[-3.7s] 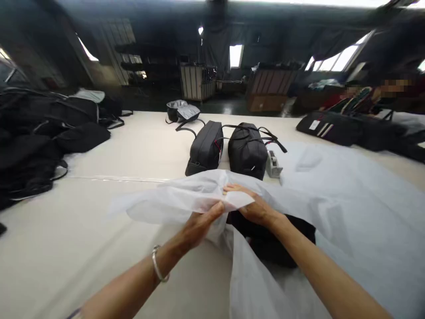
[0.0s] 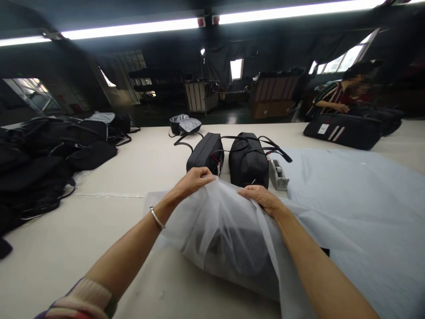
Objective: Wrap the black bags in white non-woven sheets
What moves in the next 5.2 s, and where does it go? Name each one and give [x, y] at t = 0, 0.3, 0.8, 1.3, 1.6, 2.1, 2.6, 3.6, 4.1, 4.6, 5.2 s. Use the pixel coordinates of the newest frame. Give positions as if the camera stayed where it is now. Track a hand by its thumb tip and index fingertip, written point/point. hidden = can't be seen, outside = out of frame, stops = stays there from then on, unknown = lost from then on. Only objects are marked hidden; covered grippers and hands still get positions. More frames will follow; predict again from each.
white non-woven sheet: [222, 230] [226, 227] [228, 232] [229, 228] [226, 224] [231, 230] [230, 228] [237, 229] [219, 237] [204, 225] [220, 231]
left hand: [219, 177]/[212, 182] [217, 177]/[213, 177] [221, 203]/[218, 204] [223, 181]/[222, 179] [223, 189]/[225, 187] [230, 187]/[229, 189] [230, 185]/[228, 187] [225, 186]/[225, 189] [215, 184]/[208, 184] [181, 171]/[176, 178] [221, 171]/[216, 175]
right hand: [238, 191]/[245, 196] [244, 188]/[248, 191] [244, 190]/[249, 191] [244, 189]/[250, 192] [243, 189]/[250, 192] [245, 191]/[248, 191] [271, 287]/[266, 259] [265, 163]/[258, 152] [221, 195]/[227, 186] [224, 192]/[228, 189] [235, 182]/[238, 184]

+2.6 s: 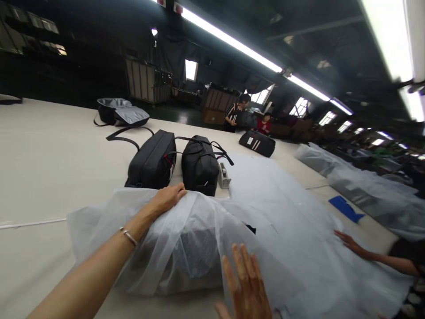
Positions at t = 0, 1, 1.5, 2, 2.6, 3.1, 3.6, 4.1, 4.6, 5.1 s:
white non-woven sheet: [186, 239] [193, 238] [173, 253] [158, 247] [175, 246] [179, 248] [156, 247] [144, 241] stops
left hand: [185, 191]/[183, 194] [181, 193]/[180, 197] [170, 192]/[160, 193] [130, 184]/[118, 194] [179, 177]/[171, 183] [181, 193]/[176, 195] [117, 187]/[103, 176] [70, 207]/[63, 225] [60, 260]/[63, 268] [46, 281]/[59, 290]
right hand: [225, 283]/[222, 260] [228, 173]/[221, 162] [176, 204]/[183, 193] [181, 201]/[184, 196] [192, 189]/[195, 189] [200, 183]/[201, 185] [172, 213]/[173, 214] [172, 215]/[170, 208] [175, 212]/[173, 202] [176, 211]/[175, 202]

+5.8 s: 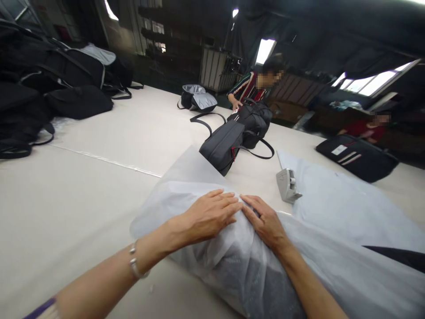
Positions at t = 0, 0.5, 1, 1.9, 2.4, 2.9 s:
white non-woven sheet: [226, 248] [236, 259] [220, 285] [227, 252] [223, 257] [233, 255]
black bag: [239, 266] [247, 279] [229, 300] [238, 257] [240, 265] [240, 265]
left hand: [229, 216]/[237, 205] [247, 212]/[237, 213] [223, 242]/[226, 240] [222, 273]/[233, 282] unknown
right hand: [244, 207]/[239, 197] [252, 206]/[249, 221] [235, 260]/[232, 230] [238, 249]/[224, 234] [246, 270]/[253, 280] [246, 277]/[251, 289]

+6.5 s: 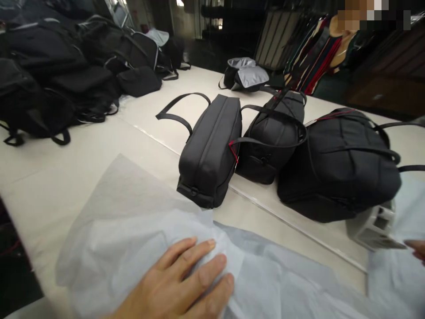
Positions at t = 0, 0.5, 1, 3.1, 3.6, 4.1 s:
white non-woven sheet: [186, 261] [175, 253] [190, 259] hidden hidden outside

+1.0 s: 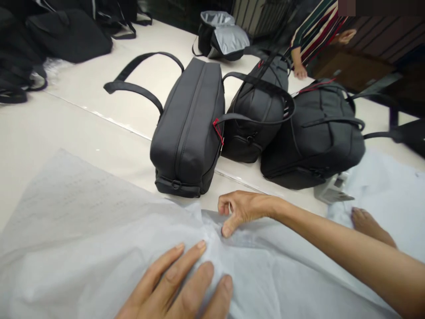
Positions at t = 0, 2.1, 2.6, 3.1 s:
white non-woven sheet: [179, 261] hidden hidden outside

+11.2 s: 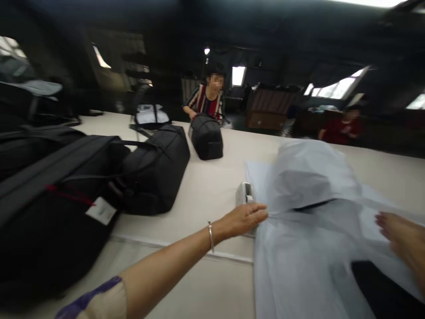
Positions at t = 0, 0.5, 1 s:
left hand: [267, 214]/[266, 209] outside [108, 191]/[110, 174]

